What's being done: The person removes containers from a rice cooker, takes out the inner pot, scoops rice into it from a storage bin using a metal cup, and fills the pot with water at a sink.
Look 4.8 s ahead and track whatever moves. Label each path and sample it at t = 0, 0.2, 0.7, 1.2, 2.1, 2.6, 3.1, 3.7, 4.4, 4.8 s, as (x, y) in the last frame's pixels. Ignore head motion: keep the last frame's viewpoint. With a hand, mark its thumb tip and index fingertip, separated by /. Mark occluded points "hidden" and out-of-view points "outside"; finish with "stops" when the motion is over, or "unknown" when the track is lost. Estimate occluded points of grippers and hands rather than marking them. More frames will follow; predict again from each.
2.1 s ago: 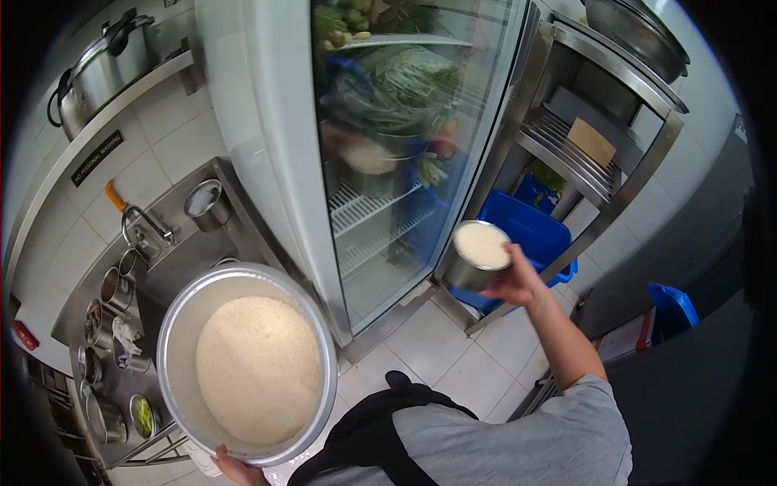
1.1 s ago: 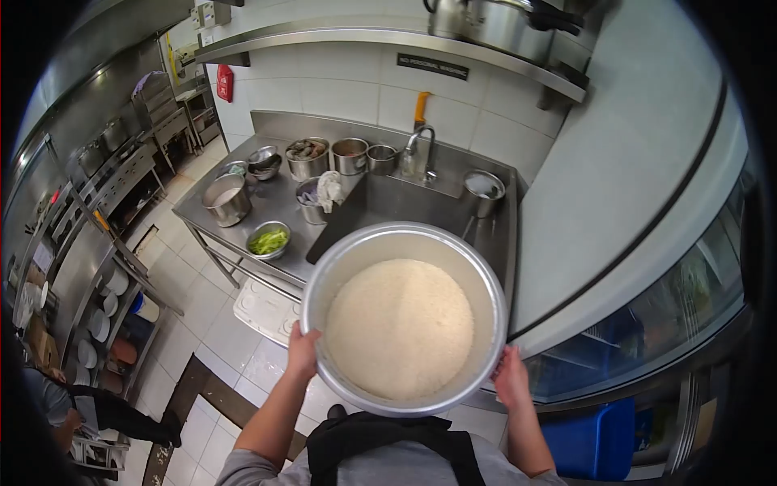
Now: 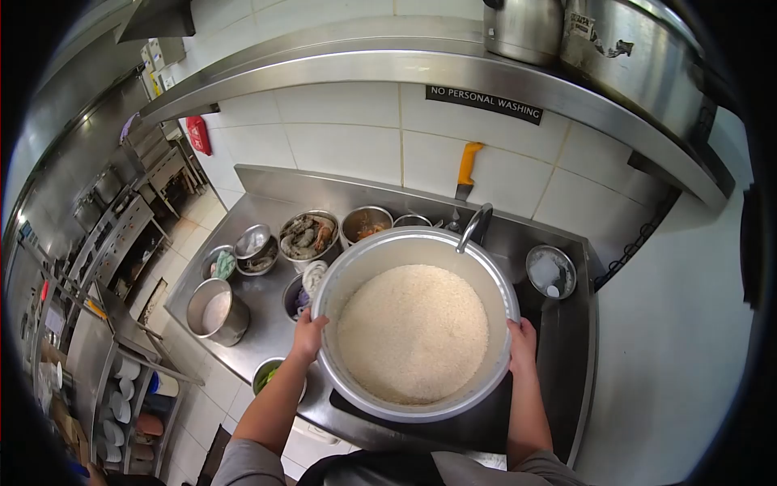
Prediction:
large metal rice cooker inner pot: (415, 324) (396, 313) (346, 298) (383, 322) (373, 289) (372, 272) stops
chrome gooseneck faucet: (477, 224) (477, 224) (477, 224) (477, 224) (477, 234) (468, 196) (465, 202) stops
left hand: (325, 320)/(324, 309) (309, 308)/(309, 301) (266, 319)/(266, 319) (294, 322)/(292, 317) (295, 309)/(293, 308) (307, 306)/(303, 306) (313, 445)/(298, 420) outside outside outside
right hand: (510, 321)/(508, 319) (493, 295)/(488, 297) (434, 242)/(428, 241) (485, 302)/(478, 300) (489, 270)/(490, 258) (436, 204)/(438, 216) (351, 378)/(348, 350) (360, 444)/(362, 412) (359, 448)/(361, 416) (354, 448)/(361, 418)

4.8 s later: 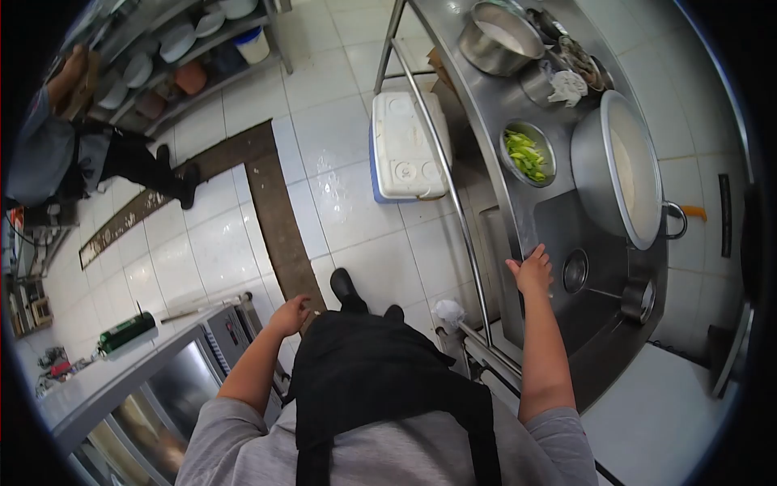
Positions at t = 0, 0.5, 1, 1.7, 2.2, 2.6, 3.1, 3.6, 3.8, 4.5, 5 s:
large metal rice cooker inner pot: (619, 170) (619, 170) (619, 170) (619, 170) (619, 170) (619, 170) (619, 170) (619, 170) (619, 170) (633, 162) (629, 158)
left hand: (306, 310)/(305, 298) (267, 296)/(261, 284) (277, 300)/(268, 286) (369, 273)/(360, 251) (365, 201)/(355, 182) (299, 219)/(289, 205) (322, 285)/(305, 275) (352, 270)/(339, 256) (370, 251)/(366, 232) (365, 258)/(359, 238) (367, 231)/(364, 206)
right hand: (509, 262)/(544, 246) (511, 264)/(545, 247) (511, 264)/(544, 246) (514, 263)/(547, 247) (580, 243)/(602, 229) (619, 167)/(621, 164) (643, 192)/(638, 193) (659, 195)/(651, 192) (641, 175)/(634, 173) (605, 164)/(614, 160) (607, 161)/(616, 156)

